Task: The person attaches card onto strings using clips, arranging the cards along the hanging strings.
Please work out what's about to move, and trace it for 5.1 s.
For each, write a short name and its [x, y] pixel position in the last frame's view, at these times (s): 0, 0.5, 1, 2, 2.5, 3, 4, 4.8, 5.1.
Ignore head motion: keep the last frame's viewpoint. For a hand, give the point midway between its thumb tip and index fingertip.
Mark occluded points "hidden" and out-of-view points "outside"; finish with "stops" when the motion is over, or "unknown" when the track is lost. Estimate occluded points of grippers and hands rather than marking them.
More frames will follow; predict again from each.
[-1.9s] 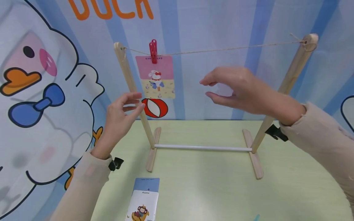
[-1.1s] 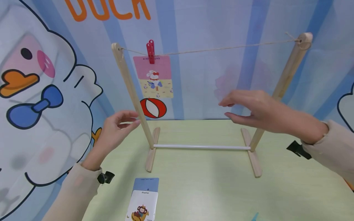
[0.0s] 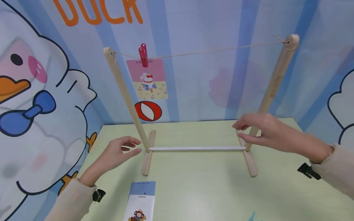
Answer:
left hand: [143, 144] [142, 154] [144, 165] [143, 176] [144, 179] [144, 186] [144, 192] stops
right hand: [232, 132] [235, 143] [237, 156] [238, 183] [241, 193] [244, 200] [245, 201] stops

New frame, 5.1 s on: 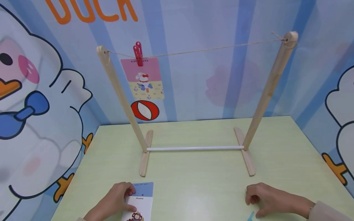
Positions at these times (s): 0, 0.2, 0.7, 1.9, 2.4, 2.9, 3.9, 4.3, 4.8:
white monkey card: [137, 216] [137, 216] [136, 216] [137, 215] [137, 215] [137, 215] [136, 212] [138, 210] [140, 205]
light blue clothespin: [251, 217] [251, 217] [251, 217] [251, 216] [250, 216] [249, 216] [248, 211] [248, 209] [248, 207]
left hand: [140, 193] [140, 194] [140, 195] [138, 193] [138, 193] [136, 191] [134, 190] [135, 188] [138, 181]
right hand: [244, 203] [244, 203] [245, 205] [244, 209] [244, 209] [245, 205] [245, 198] [245, 195] [245, 194]

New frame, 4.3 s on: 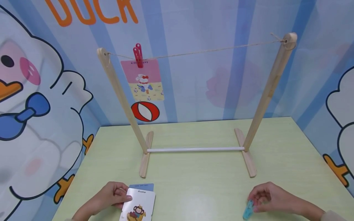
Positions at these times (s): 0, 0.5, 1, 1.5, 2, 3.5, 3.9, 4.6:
white monkey card: [138, 212] [141, 206] [144, 198] [147, 190] [151, 183] [161, 159] [161, 152] [164, 144]
light blue clothespin: [248, 211] [248, 209] [248, 205] [250, 200] [252, 193] [250, 173] [249, 166] [247, 157]
left hand: [136, 189] [138, 182] [141, 174] [144, 167] [146, 162] [153, 141] [152, 135] [154, 129]
right hand: [245, 196] [245, 196] [246, 192] [248, 187] [248, 181] [248, 164] [247, 158] [245, 149]

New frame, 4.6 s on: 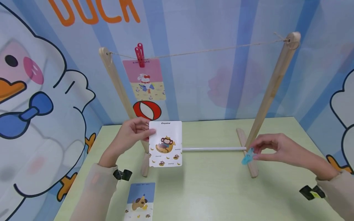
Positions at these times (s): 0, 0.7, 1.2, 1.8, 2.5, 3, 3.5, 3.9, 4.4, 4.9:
white monkey card: [165, 144] [171, 139] [174, 133] [177, 128] [183, 120] [187, 114] [189, 107] [191, 104] [196, 96] [198, 88]
light blue clothespin: [248, 157] [245, 145] [244, 134] [242, 125] [237, 112] [236, 103] [234, 98] [233, 95] [232, 92] [231, 86]
left hand: [155, 128] [159, 124] [163, 118] [165, 113] [170, 106] [173, 100] [175, 95] [177, 90] [180, 84] [182, 77]
right hand: [247, 149] [245, 139] [243, 128] [242, 121] [237, 109] [236, 101] [234, 96] [233, 92] [232, 89] [230, 84]

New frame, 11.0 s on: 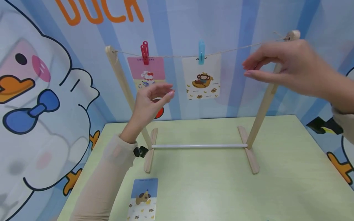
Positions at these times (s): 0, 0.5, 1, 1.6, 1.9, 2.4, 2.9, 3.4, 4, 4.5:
left hand: [173, 92] [172, 99] [169, 110] [163, 120] [159, 126] [153, 134] [147, 142] [144, 148] [143, 157] [142, 164]
right hand: [242, 76] [244, 88] [247, 104] [251, 115] [251, 124] [254, 138] [256, 148] [256, 158] [260, 173] [259, 185]

